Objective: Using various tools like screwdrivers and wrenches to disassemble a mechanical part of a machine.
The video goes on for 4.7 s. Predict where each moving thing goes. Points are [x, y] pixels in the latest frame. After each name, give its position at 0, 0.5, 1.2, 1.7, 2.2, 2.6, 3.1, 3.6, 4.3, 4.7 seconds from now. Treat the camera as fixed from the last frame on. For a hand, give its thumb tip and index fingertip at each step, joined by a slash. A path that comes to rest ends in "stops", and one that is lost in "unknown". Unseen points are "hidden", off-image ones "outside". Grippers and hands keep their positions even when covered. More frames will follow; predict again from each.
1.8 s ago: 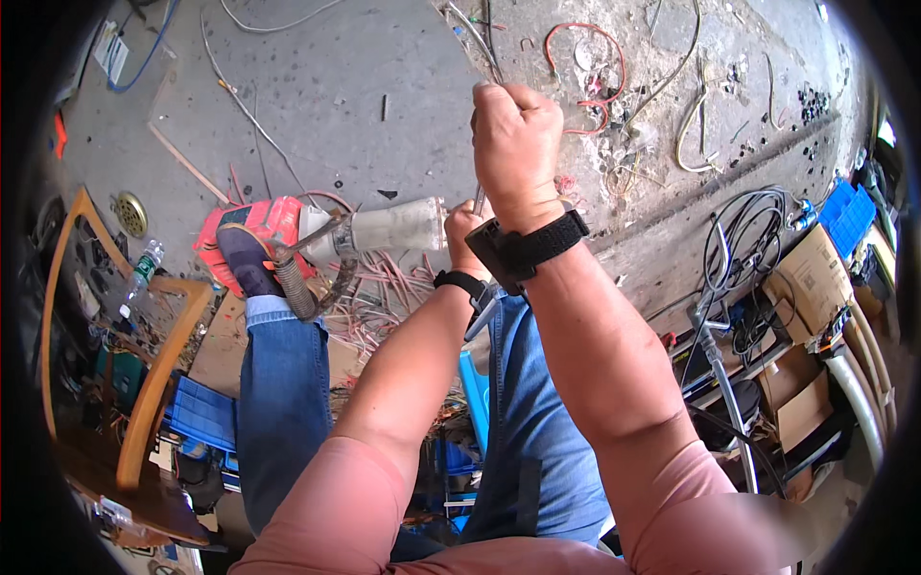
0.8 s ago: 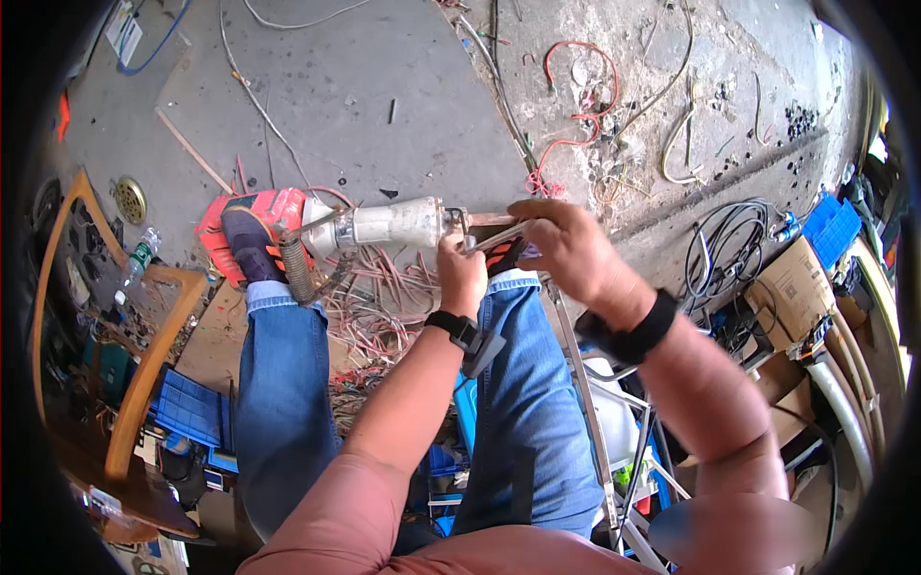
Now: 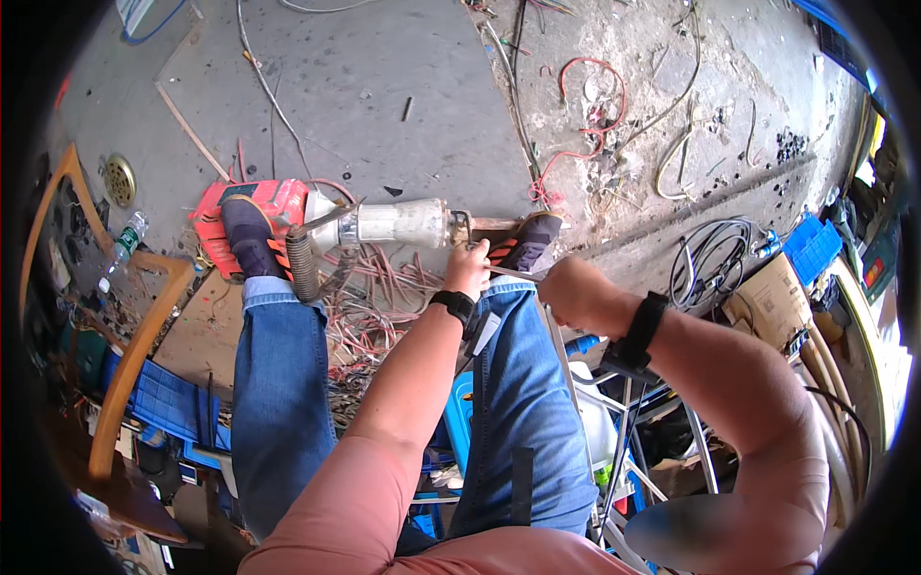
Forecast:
silver double-ended ring wrench: [522, 275] [519, 276] [581, 216] [366, 200] [371, 204] [365, 216] [367, 229] [365, 236] [358, 234] [357, 231]
black hex key: [469, 234] [466, 235] [461, 248] [461, 248] [461, 223] [463, 221] [462, 221] [463, 214] [482, 194] [467, 173]
left hand: [486, 240]/[483, 249] [483, 242]/[479, 251] [435, 234]/[433, 234] [371, 161]/[399, 196] [379, 177]/[410, 208] [380, 196]/[405, 226] [388, 215]/[410, 243] [386, 223]/[402, 260] [379, 219]/[395, 254] [378, 218]/[391, 252]
right hand: [551, 315]/[560, 317] [548, 316]/[548, 312] [610, 234]/[617, 244] [491, 241]/[479, 219] [466, 257]/[461, 242] [458, 247]/[461, 246] [454, 246]/[460, 244] [464, 220]/[462, 232] [489, 190]/[487, 195] [461, 170]/[466, 178]

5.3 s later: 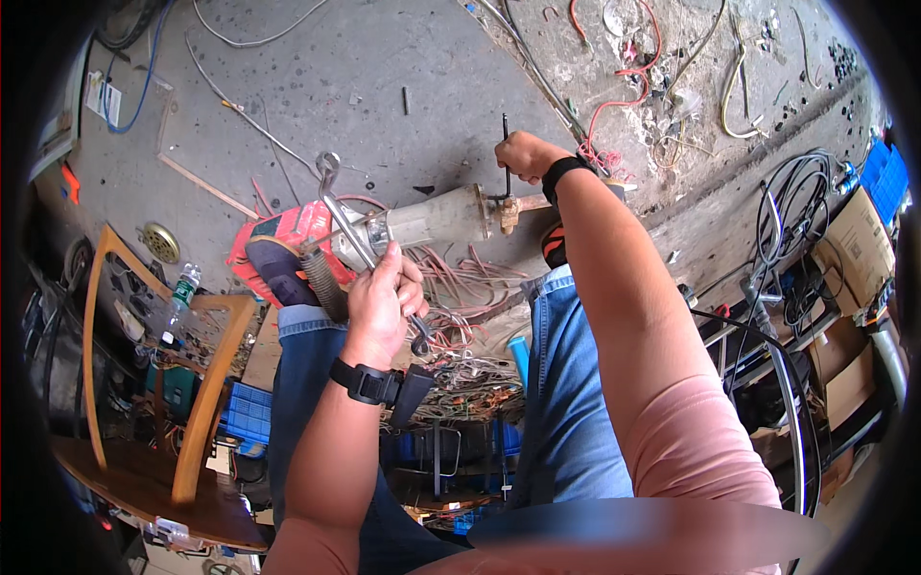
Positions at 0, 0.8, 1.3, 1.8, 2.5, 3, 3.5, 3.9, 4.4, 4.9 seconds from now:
silver double-ended ring wrench: [370, 259] [373, 261] [379, 257] [389, 263] [399, 263] [388, 273] [382, 267] [369, 266] stops
black hex key: [507, 158] [498, 157] [500, 154] [500, 170] [501, 189] [501, 202] [520, 175] [506, 163] [486, 126] [491, 138]
left hand: [390, 242]/[412, 276] [395, 246]/[418, 280] [402, 245]/[423, 278] [410, 248]/[430, 283] [422, 251]/[442, 287] [412, 260]/[431, 295] [404, 254]/[424, 288] [392, 255]/[411, 288] stops
right hand: [500, 156]/[505, 168] [490, 156]/[499, 168] [493, 165]/[501, 175] [474, 134]/[481, 149] [499, 190]/[503, 208] [515, 230]/[502, 215] [520, 161]/[522, 161] [498, 161]/[501, 169] [487, 146]/[486, 142] [490, 145]/[494, 148]

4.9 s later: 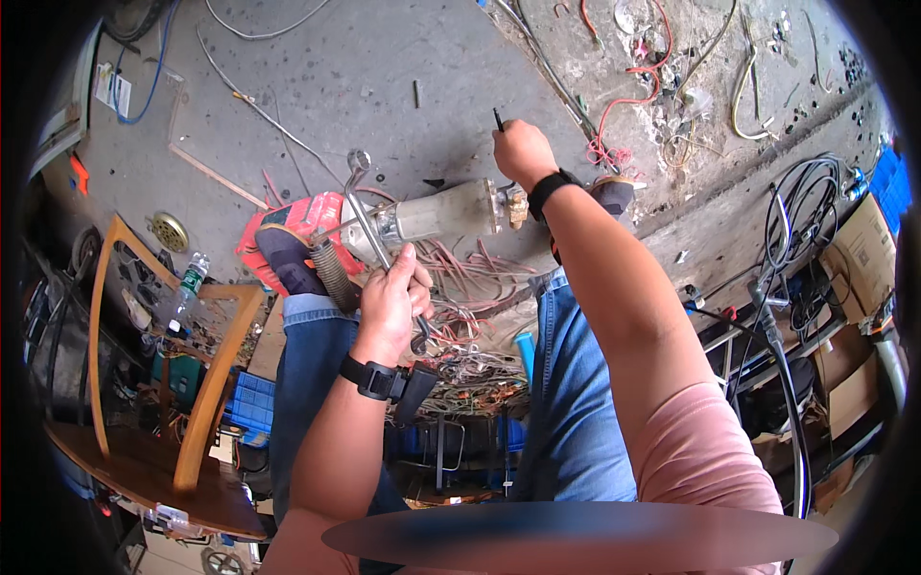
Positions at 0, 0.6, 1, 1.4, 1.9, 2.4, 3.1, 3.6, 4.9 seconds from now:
silver double-ended ring wrench: [381, 256] [395, 259] [397, 257] [397, 265] [399, 269] [463, 281] [418, 252] [404, 258] [405, 246]
black hex key: [502, 132] [504, 144] [504, 159] [519, 203] [556, 161] [495, 319] [534, 230] [519, 231] [519, 239]
left hand: [406, 247]/[422, 283] [419, 248]/[434, 282] [421, 249]/[438, 284] [419, 249]/[436, 285] [419, 257]/[438, 290] [483, 272]/[497, 289] [436, 249]/[451, 271] [422, 255]/[439, 275] [423, 253]/[437, 275]
right hand: [501, 139]/[505, 142] [498, 143]/[509, 148] [493, 148]/[504, 156] [529, 239]/[518, 223] [564, 180]/[560, 173] [504, 351]/[495, 328] [536, 241]/[534, 243] [522, 238]/[521, 244] [518, 257]/[517, 256]

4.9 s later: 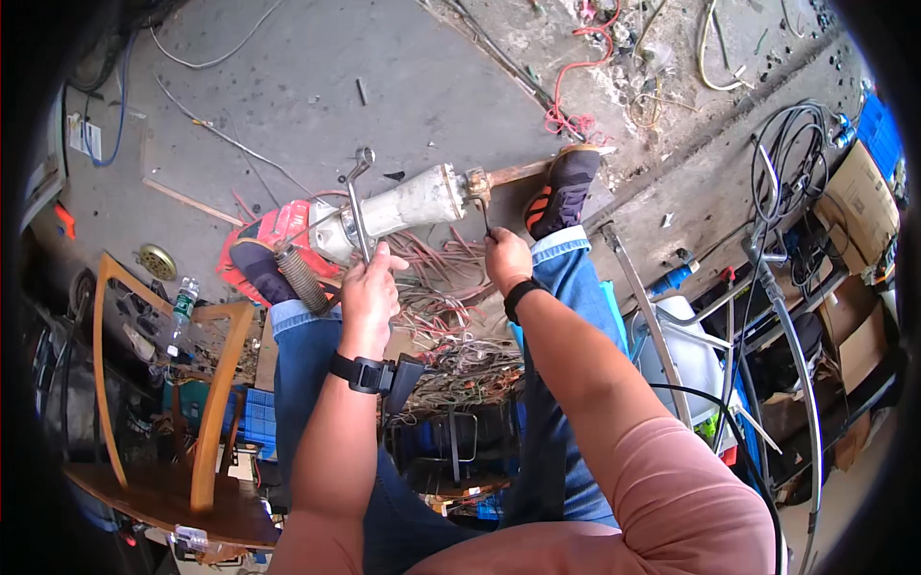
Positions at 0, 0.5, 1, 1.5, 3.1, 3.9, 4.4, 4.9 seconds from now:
silver double-ended ring wrench: [363, 241] [354, 243] [368, 249] [373, 241] [379, 248] [389, 255] [491, 248] [621, 214]
left hand: [381, 246]/[399, 266] [373, 247]/[393, 268] [385, 250]/[403, 272] [390, 245]/[407, 269] [395, 246]/[411, 271] [400, 243]/[436, 263] [507, 232]/[550, 233] [578, 218]/[603, 251]
right hand: [488, 238]/[488, 237] [495, 247]/[495, 255] [479, 246]/[478, 256] [488, 247]/[487, 249] [480, 236]/[481, 238] [496, 236]/[499, 237] [567, 325]/[554, 286] [673, 216]/[676, 230]

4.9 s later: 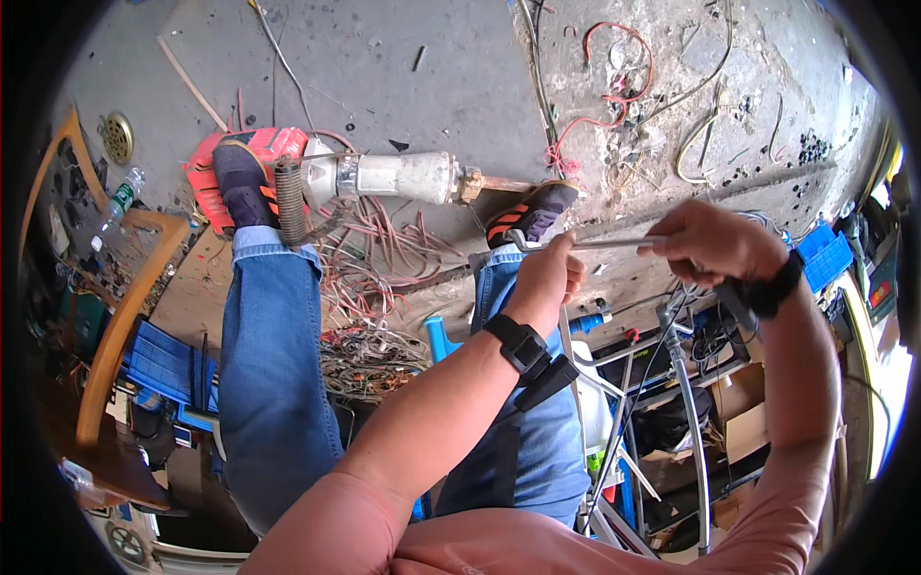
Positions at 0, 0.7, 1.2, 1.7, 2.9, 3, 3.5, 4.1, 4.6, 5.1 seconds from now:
silver double-ended ring wrench: [612, 243] [568, 192] [524, 181] [511, 179] [519, 224] [518, 229] [486, 278] [432, 286] [436, 290] [464, 278]
black hex key: [476, 221] [476, 216] [474, 212] [477, 208] [474, 214] [474, 215] [471, 217] [460, 224] [446, 225] [456, 222]
left hand: [570, 237]/[580, 269] [525, 206]/[548, 239] [491, 203]/[519, 229] [489, 203]/[499, 217] [488, 218]/[485, 230] [488, 218]/[485, 231] [479, 232]/[478, 252] [418, 251]/[414, 256] [404, 243]/[401, 244] [303, 356]/[296, 352]
right hand: [656, 253]/[652, 264] [599, 183]/[598, 200] [553, 162]/[557, 172] [534, 150]/[534, 165] [545, 239]/[548, 239] [551, 252]/[548, 247] [492, 305]/[495, 305] [399, 313]/[399, 319] [414, 321]/[414, 322] [449, 317]/[441, 324]

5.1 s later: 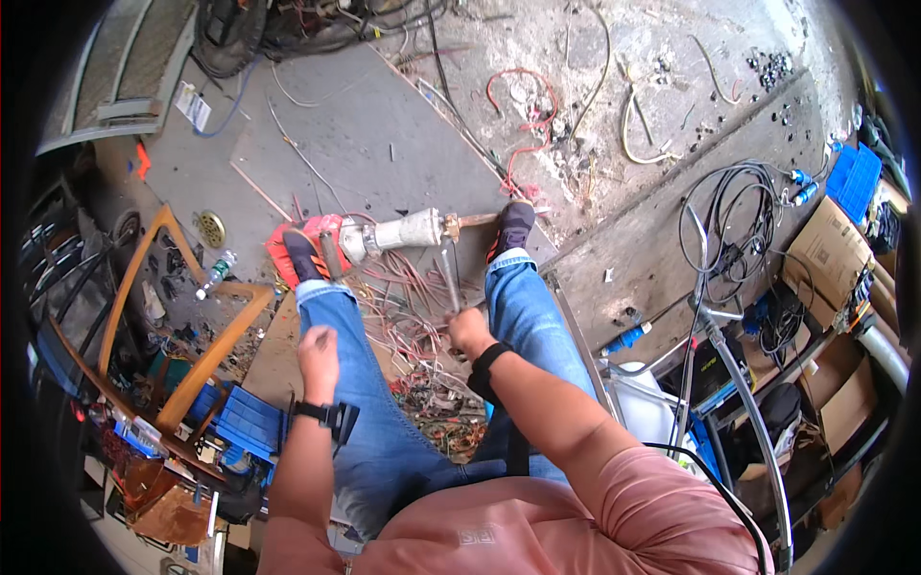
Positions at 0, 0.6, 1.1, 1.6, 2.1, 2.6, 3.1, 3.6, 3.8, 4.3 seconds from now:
silver double-ended ring wrench: [453, 290] [553, 270] [386, 303] [284, 218] [301, 211] stops
left hand: [332, 333]/[329, 333] [359, 303]/[347, 306] [396, 315]/[409, 327] [294, 233]/[293, 242] [323, 225]/[312, 227] [322, 226]/[309, 230] [325, 225]/[312, 229] [324, 225]/[311, 229] [323, 226]/[308, 230] [329, 227]/[316, 231]
right hand: [446, 320]/[445, 329] [541, 293]/[541, 300] [385, 335]/[390, 329] [474, 270]/[476, 270] [455, 259]/[452, 258] [456, 258]/[454, 258] [469, 253]/[472, 257] [457, 250]/[457, 253] stops

